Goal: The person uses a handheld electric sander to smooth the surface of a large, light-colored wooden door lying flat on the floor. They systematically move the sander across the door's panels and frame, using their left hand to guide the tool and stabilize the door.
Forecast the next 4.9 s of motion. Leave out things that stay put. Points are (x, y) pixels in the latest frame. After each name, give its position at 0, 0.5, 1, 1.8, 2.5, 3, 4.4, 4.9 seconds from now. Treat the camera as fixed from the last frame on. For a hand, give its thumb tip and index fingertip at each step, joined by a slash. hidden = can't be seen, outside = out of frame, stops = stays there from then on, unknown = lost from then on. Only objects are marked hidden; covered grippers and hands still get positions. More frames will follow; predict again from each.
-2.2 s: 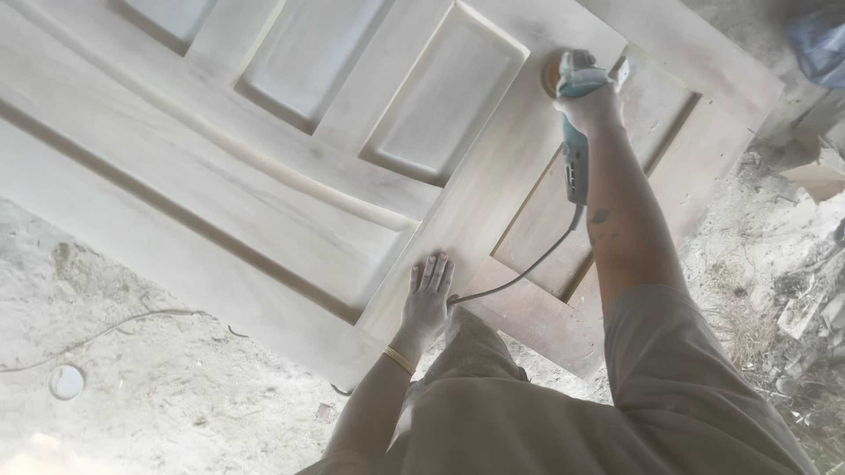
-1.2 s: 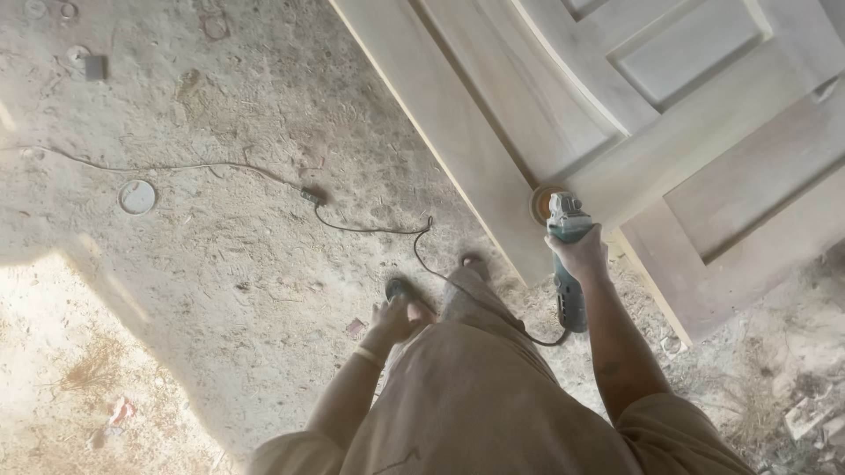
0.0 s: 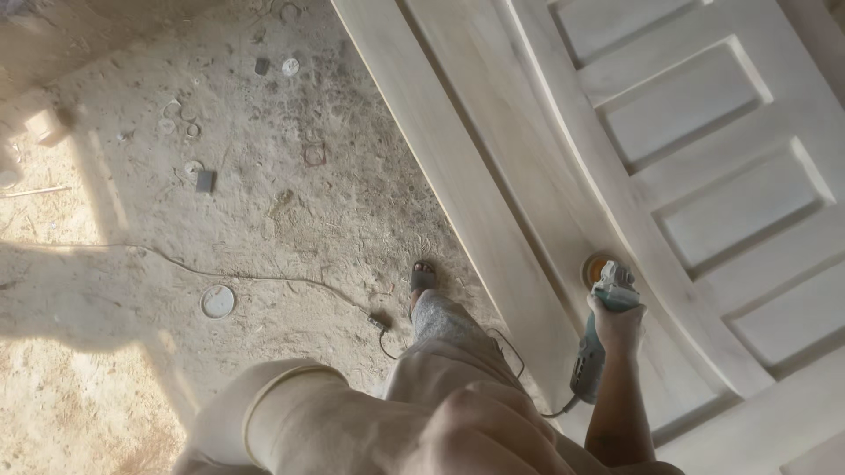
left hand: outside/(487, 467) outside (248, 234)/(223, 215) (151, 229)/(144, 227) (132, 137)/(127, 133) outside (273, 28)/outside outside
right hand: (588, 294)/(637, 304) (544, 279)/(591, 293) (526, 270)/(570, 283) (413, 114)/(462, 122) (300, 8)/outside (317, 35)/(373, 17) (373, 0)/outside outside

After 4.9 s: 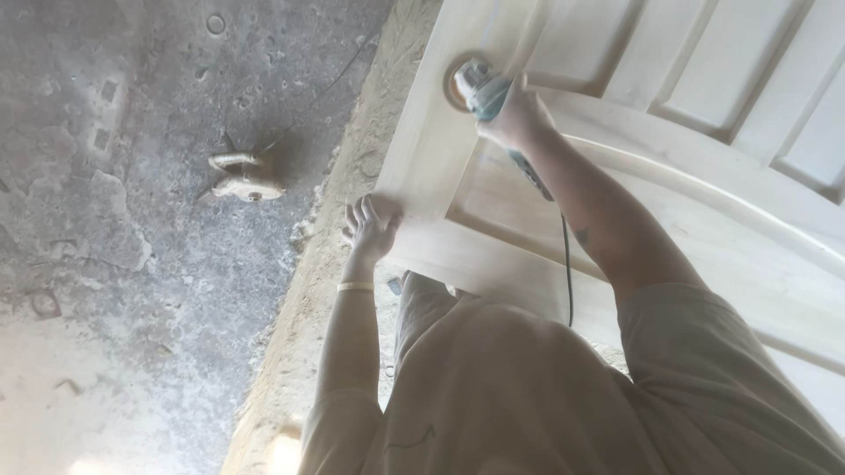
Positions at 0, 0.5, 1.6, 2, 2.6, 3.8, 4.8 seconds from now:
left hand: (399, 219)/(361, 198) (383, 204)/(364, 195) (461, 201)/(423, 151) (483, 162)/(471, 119) (477, 159)/(464, 121) (409, 240)/(392, 220) (479, 175)/(470, 133)
right hand: (483, 131)/(517, 83) (472, 211)/(498, 162) (516, 104)/(551, 62) (557, 10)/outside outside (504, 233)/(541, 195) outside

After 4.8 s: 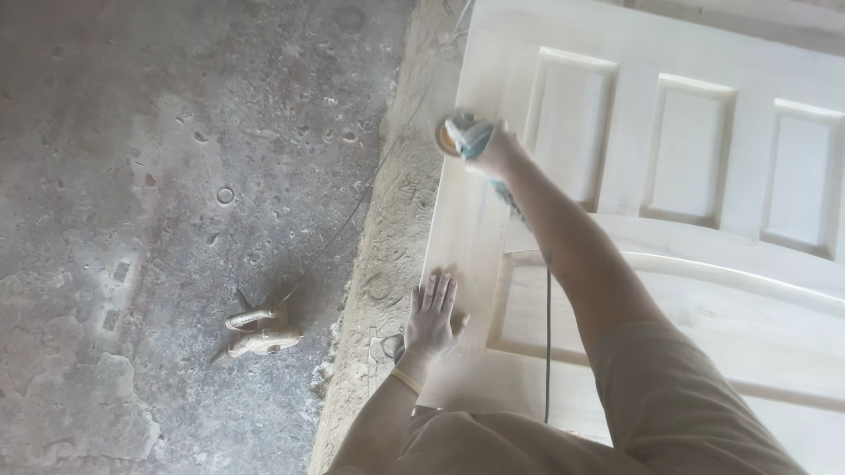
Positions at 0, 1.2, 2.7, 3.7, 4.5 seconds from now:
left hand: (465, 317)/(450, 279) (451, 350)/(433, 312) (424, 268)/(404, 237) (417, 275)/(401, 241) (414, 310)/(402, 283)
right hand: (469, 164)/(496, 128) (481, 257)/(511, 227) (428, 73)/(441, 50) (449, 165)/(460, 133) (485, 352)/(513, 322)

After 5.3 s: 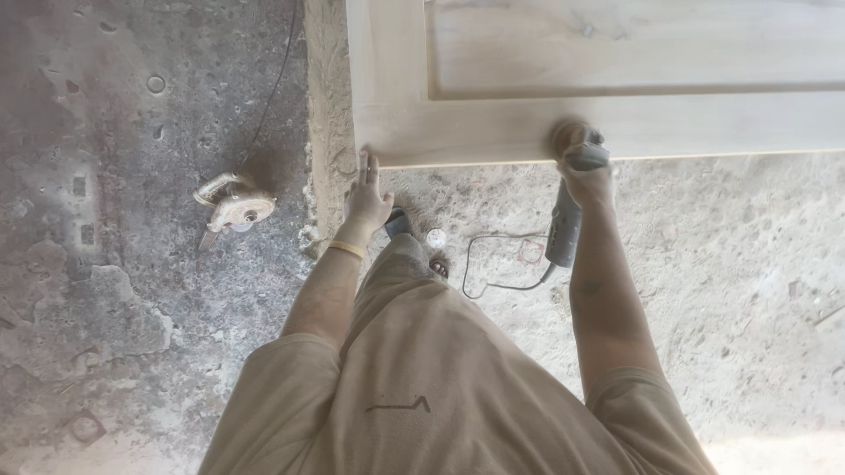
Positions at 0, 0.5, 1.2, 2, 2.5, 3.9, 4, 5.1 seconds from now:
left hand: (390, 194)/(372, 155) (480, 263)/(466, 244) (466, 293)/(459, 269) (620, 259)/(611, 236) (623, 261)/(586, 228) (535, 244)/(512, 218) (549, 246)/(523, 220) (531, 223)/(514, 189)
right hand: (558, 170)/(596, 160) (428, 218)/(463, 197) (413, 273)/(449, 255) (567, 235)/(602, 217) (572, 224)/(613, 213) (484, 224)/(522, 205) (497, 224)/(535, 207) (723, 203)/(762, 198)

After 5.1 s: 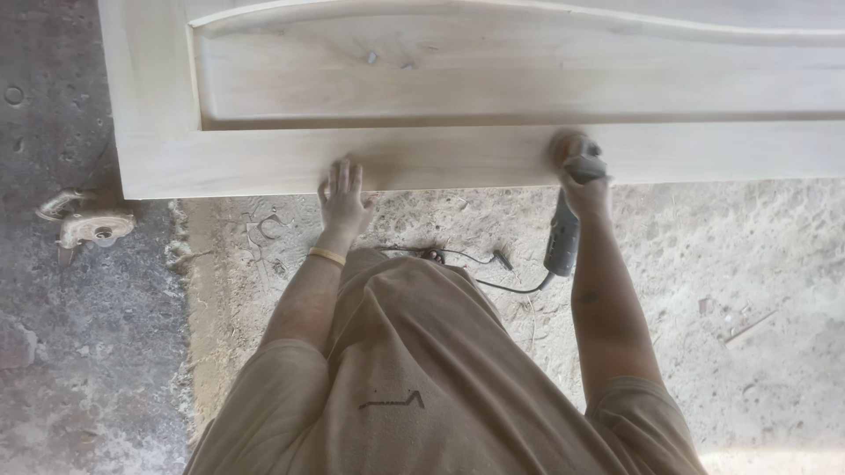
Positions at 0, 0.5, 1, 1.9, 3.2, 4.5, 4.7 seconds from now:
left hand: (376, 194)/(357, 159) (295, 172)/(271, 146) (204, 152)/(169, 125) (150, 160)/(143, 157) (359, 151)/(337, 117) (353, 151)/(344, 114) (319, 156)/(298, 115)
right hand: (558, 175)/(602, 172) (489, 163)/(540, 165) (327, 152)/(372, 145) (188, 154)/(225, 127) (488, 155)/(526, 152) (442, 151)/(484, 151) (407, 149)/(445, 143)

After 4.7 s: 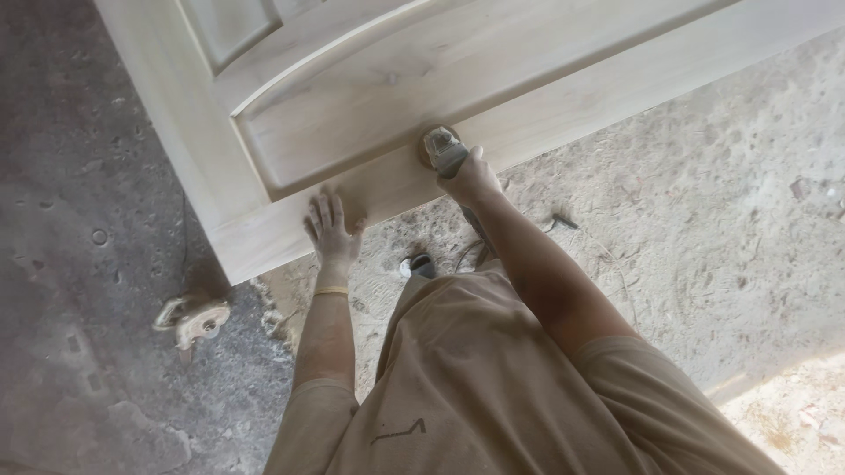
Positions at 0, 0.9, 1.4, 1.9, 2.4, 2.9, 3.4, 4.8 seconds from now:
left hand: (361, 219)/(328, 192) (305, 270)/(250, 282) (406, 206)/(357, 191) (491, 195)/(464, 158) (397, 189)/(355, 175) (304, 237)/(253, 237) (309, 342)/(307, 346) (477, 209)/(432, 190)
right hand: (437, 181)/(468, 156) (421, 230)/(447, 200) (534, 149)/(568, 125) (654, 83)/(711, 80) (545, 144)/(582, 119) (418, 215)/(441, 183) (291, 270)/(306, 228) (548, 185)/(591, 155)

